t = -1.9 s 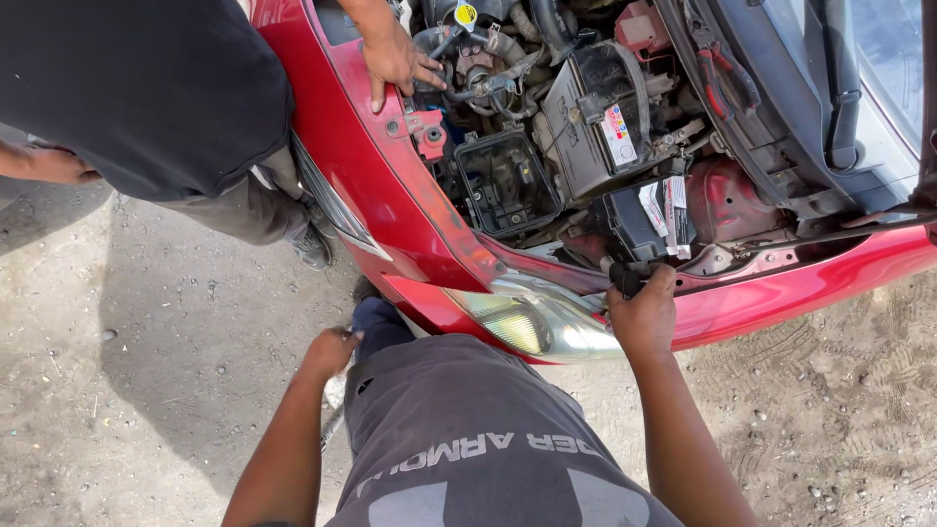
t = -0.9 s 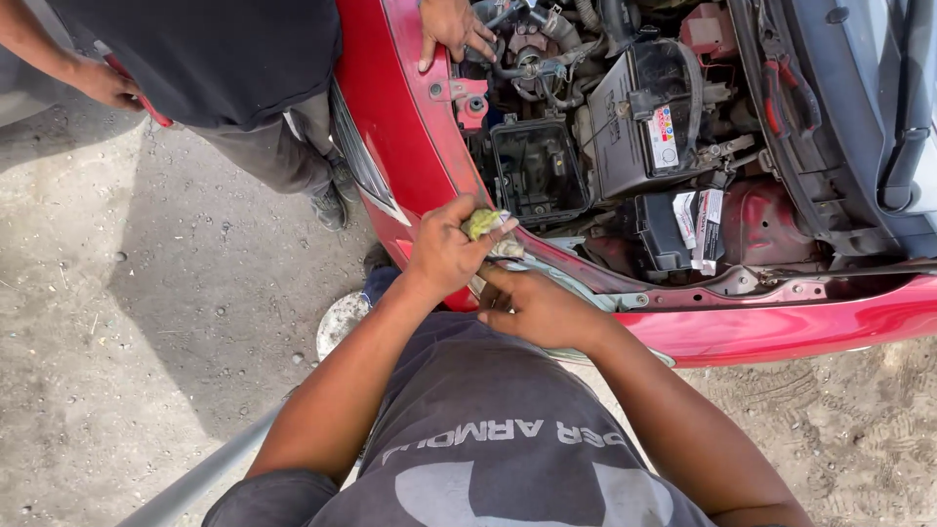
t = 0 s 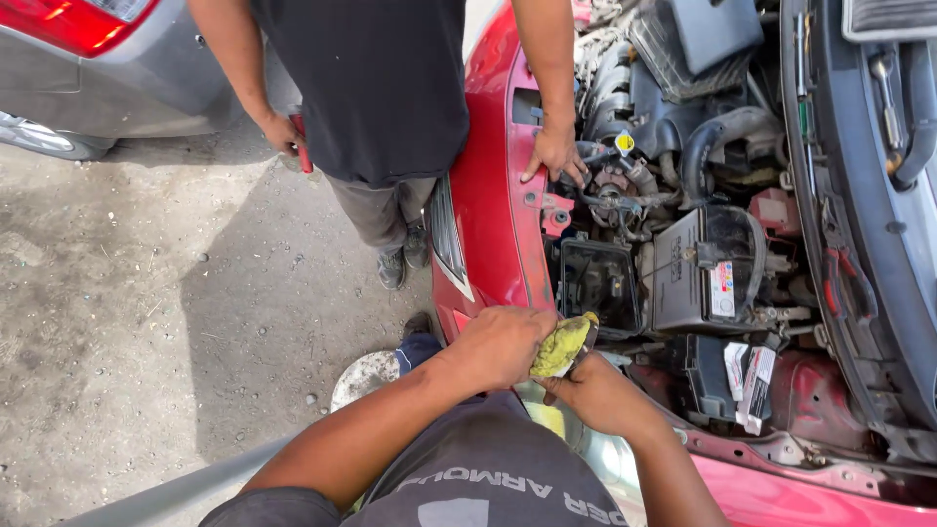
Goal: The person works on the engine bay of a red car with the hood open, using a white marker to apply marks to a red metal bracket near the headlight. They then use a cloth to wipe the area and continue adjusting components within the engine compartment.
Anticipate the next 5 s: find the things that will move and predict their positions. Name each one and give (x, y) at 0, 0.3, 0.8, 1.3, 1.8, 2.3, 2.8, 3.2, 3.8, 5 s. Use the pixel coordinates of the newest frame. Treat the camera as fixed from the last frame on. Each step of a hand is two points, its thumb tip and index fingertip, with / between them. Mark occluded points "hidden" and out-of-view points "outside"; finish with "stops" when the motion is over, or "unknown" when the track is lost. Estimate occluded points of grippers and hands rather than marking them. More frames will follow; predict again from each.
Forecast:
white rag with black patch: (564, 346) (519, 304) (558, 326) (677, 436) (688, 405) (801, 234) (742, 249) (758, 245) (754, 262) (754, 262)
left hand: (528, 354)/(537, 335) (509, 323)/(500, 310) (539, 290)/(573, 307) (508, 328)/(496, 314) (365, 369)/(377, 371) (366, 392)/(359, 401) (361, 430)/(353, 444) (413, 342)/(406, 349) (597, 257)/(598, 275) (522, 237)/(541, 273)
right hand: (537, 378)/(528, 377) (524, 333)/(523, 318) (541, 362)/(545, 317) (655, 440)/(692, 448) (686, 408)/(715, 391) (758, 239)/(800, 231) (730, 293)/(762, 253) (713, 288)/(740, 238) (569, 309)/(597, 266) (520, 328)/(524, 273)

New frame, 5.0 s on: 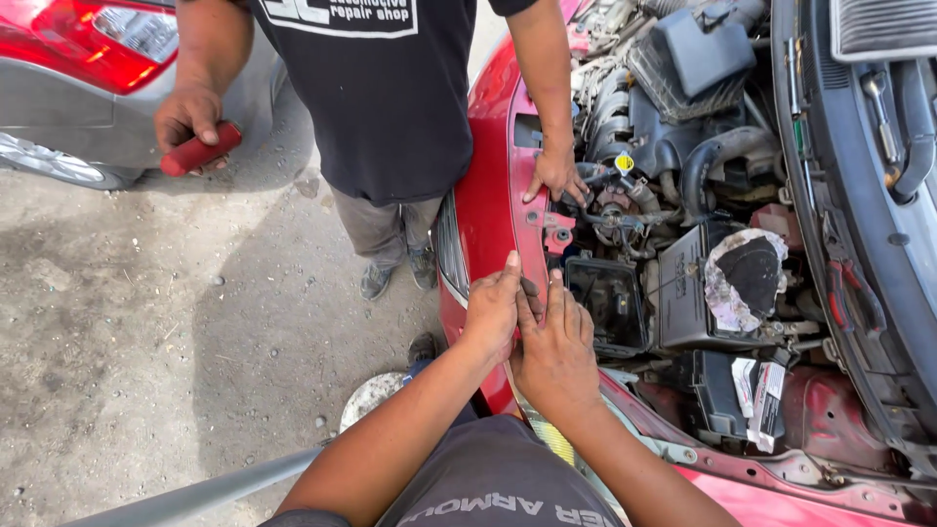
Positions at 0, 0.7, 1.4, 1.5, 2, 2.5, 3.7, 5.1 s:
left hand: (516, 254)/(536, 288) (529, 262)/(544, 288) (559, 257)/(571, 268) (555, 275)/(566, 269) (544, 277)/(561, 270) (544, 276)/(562, 271) (504, 272)/(504, 296) (381, 380)/(379, 350)
right hand: (517, 342)/(519, 288) (528, 333)/(536, 287) (532, 334)/(552, 271) (526, 339)/(549, 281) (520, 337)/(545, 286) (517, 334)/(545, 282) (494, 346)/(492, 306) (710, 398)/(734, 386)

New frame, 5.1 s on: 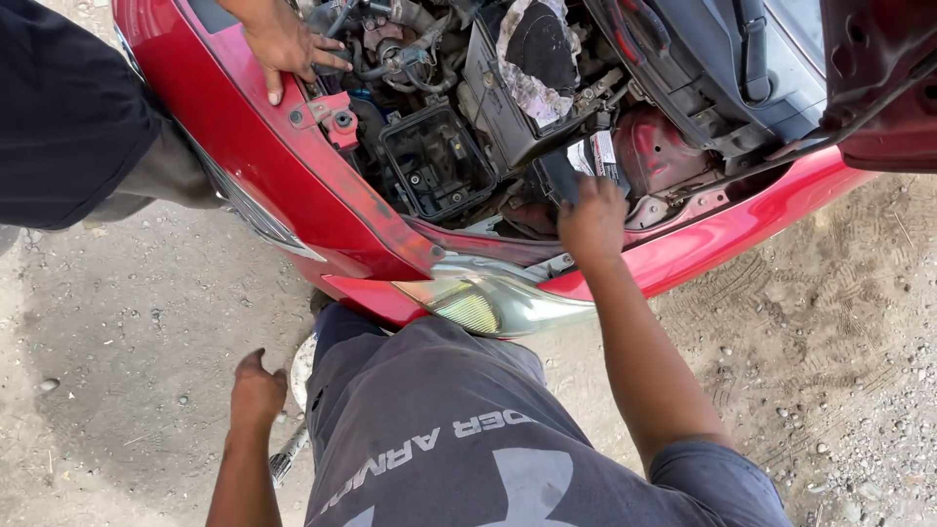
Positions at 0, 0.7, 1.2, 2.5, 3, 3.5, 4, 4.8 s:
small white tube (marker): (580, 158) (560, 160) (376, 272) (394, 278) (385, 269) (379, 276) (300, 329) (265, 352)
small white tube cap: hidden hidden hidden (423, 257) (459, 229) (469, 225) (567, 182) (573, 177)
left hand: (282, 376)/(260, 351) (289, 347)/(284, 341) (374, 280)/(367, 242) (425, 278)/(418, 277) (422, 267)/(421, 257) (415, 274)/(414, 262) (328, 318)/(328, 319) (292, 334)/(303, 319)
right hand: (564, 203)/(578, 180) (563, 184)/(579, 172) (381, 249)/(392, 260) (428, 270)/(426, 252) (469, 238)/(469, 211) (475, 237)/(481, 213) (566, 180)/(575, 183) (568, 184)/(596, 182)

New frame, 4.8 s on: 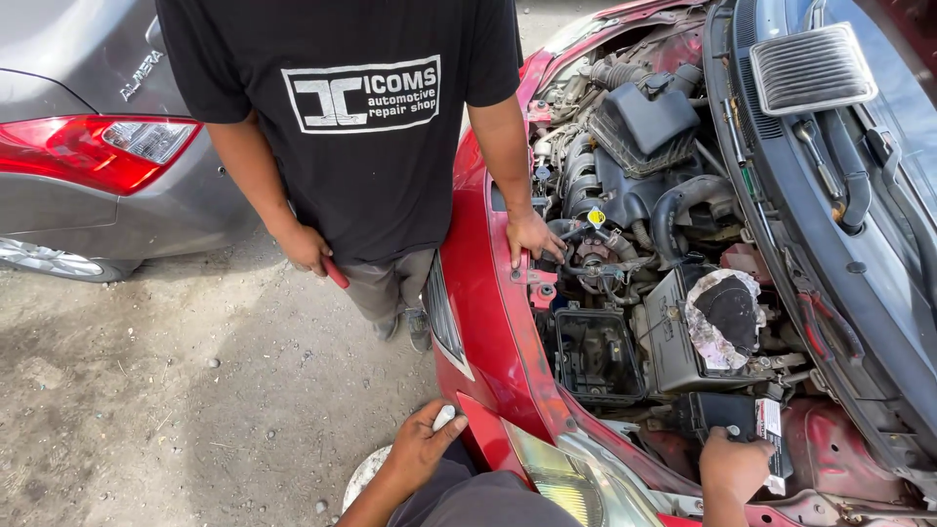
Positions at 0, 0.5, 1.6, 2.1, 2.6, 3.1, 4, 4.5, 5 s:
small white tube (marker): (444, 417) (448, 410) (413, 422) (398, 439) (404, 433) (396, 430) (446, 339) (473, 304) (462, 265)
left hand: (462, 417)/(466, 412) (468, 411)/(462, 418) (434, 417)/(432, 427) (419, 431)/(415, 432) (423, 423)/(424, 428) (414, 417)/(416, 434) (463, 331)/(455, 349) (492, 303)/(477, 311) (480, 272)/(471, 277)
right hand: (724, 434)/(755, 449) (674, 418)/(673, 434) (599, 430)/(600, 415) (586, 409)/(585, 403) (594, 423)/(589, 416) (593, 421)/(588, 417) (621, 429)/(617, 424) (551, 365)/(559, 358) (547, 285)/(561, 287)

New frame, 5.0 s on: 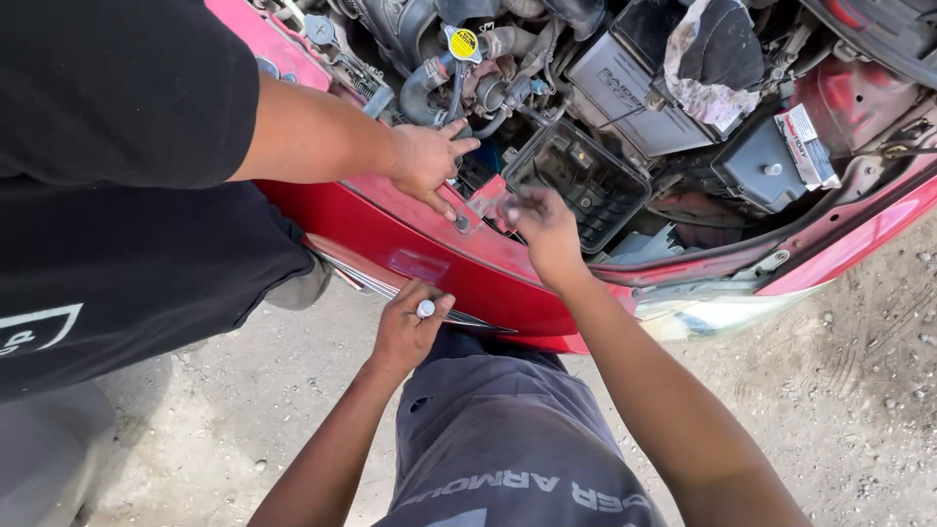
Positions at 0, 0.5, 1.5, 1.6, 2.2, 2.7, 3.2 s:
small white tube (marker): (425, 309) (390, 396) (318, 309) (321, 307) (373, 247) (447, 121) (450, 111)
left hand: (452, 297)/(444, 305) (414, 370)/(416, 374) (353, 294)/(354, 300) (355, 294)/(355, 300) (402, 239)/(398, 242) (461, 125)/(456, 123) (470, 111)/(467, 117)
right hand: (510, 213)/(521, 194) (483, 118)/(468, 129) (473, 148)/(487, 141) (472, 141)/(480, 140) (468, 113)/(476, 125) (474, 104)/(481, 121) (498, 112)/(500, 120)

